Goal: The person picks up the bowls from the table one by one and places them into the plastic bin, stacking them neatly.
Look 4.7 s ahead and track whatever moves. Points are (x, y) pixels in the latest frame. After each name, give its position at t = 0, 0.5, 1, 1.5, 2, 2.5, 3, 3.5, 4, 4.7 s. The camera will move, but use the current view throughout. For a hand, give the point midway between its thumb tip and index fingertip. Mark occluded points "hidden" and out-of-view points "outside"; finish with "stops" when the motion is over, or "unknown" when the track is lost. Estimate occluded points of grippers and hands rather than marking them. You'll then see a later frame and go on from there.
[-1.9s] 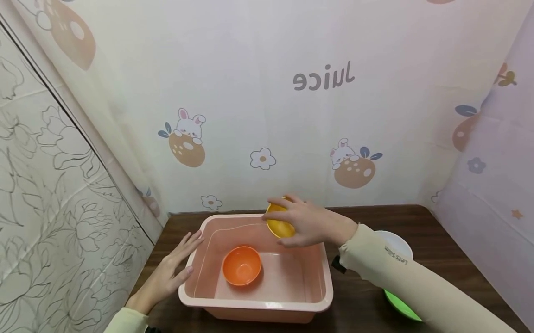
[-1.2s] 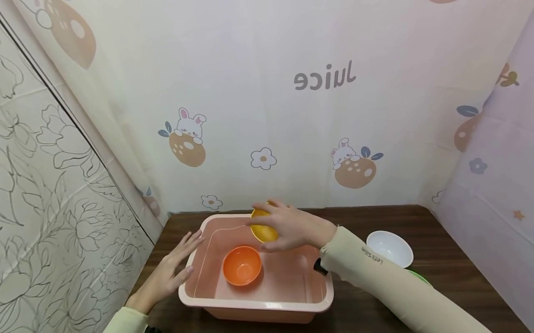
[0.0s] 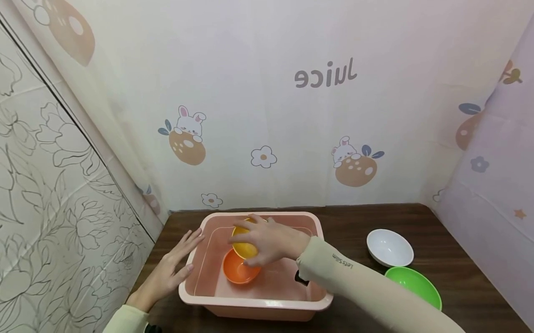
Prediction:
yellow bowl: (246, 240) (244, 246) (243, 251) (242, 253) (241, 254) (240, 259) (240, 258) (241, 260) stops
right hand: (242, 254) (238, 262) (236, 268) (235, 271) (234, 272) (232, 277) (233, 277) (234, 278) (235, 284) (232, 284)

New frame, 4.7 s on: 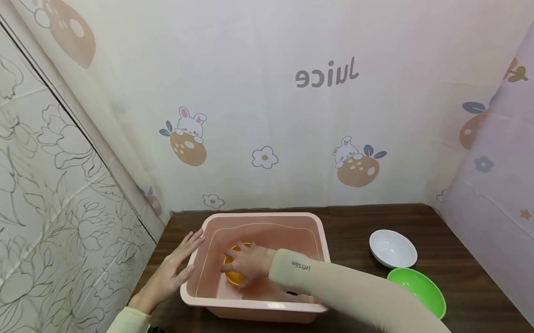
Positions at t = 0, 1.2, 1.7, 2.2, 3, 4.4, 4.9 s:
right hand: (234, 285) (233, 280) (232, 275) (234, 262) (261, 236) (345, 233) (367, 248)

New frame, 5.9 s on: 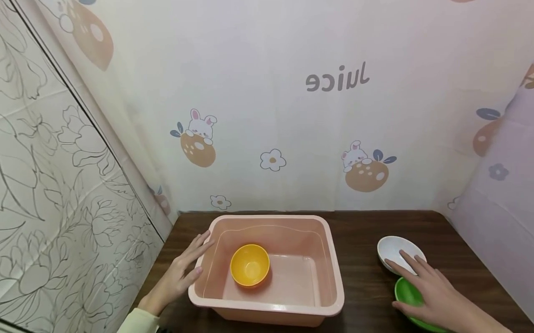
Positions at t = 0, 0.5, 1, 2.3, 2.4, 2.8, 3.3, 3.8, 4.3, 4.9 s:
green bowl: (424, 303) (424, 303) (424, 303) (417, 303) (417, 304) (416, 305) (414, 304) (407, 300) (402, 292) (389, 273)
right hand: (398, 285) (407, 299) (407, 302) (401, 308) (401, 308) (401, 310) (401, 309) (397, 309) (393, 300) (384, 283)

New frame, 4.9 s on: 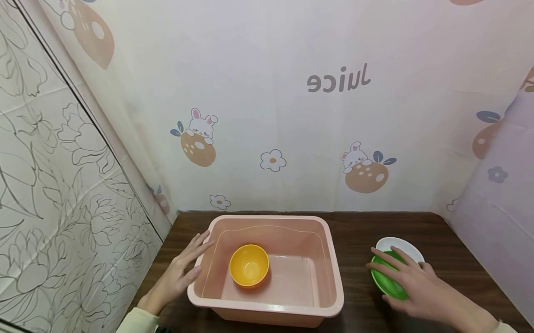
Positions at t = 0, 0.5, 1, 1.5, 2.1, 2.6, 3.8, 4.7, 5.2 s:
green bowl: (393, 276) (386, 264) (381, 249) (371, 234) (356, 225) (338, 219) (282, 224) (260, 233) (252, 240)
right hand: (383, 285) (378, 274) (373, 260) (361, 246) (348, 235) (329, 232) (275, 239) (253, 248) (245, 256)

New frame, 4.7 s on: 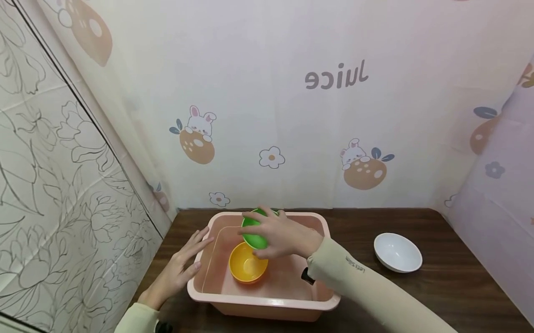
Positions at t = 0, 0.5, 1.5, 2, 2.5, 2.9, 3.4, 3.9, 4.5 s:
green bowl: (259, 229) (251, 237) (245, 252) (246, 257) stops
right hand: (252, 245) (244, 252) (238, 270) (239, 276) (240, 278) (240, 278) (239, 280) stops

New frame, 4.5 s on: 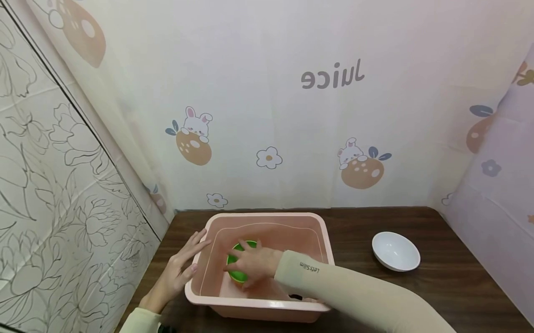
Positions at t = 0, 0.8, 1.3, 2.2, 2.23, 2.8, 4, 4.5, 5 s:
right hand: (238, 284) (239, 275) (240, 266) (265, 240) (267, 239) (320, 204) (388, 226) (386, 241) (385, 248)

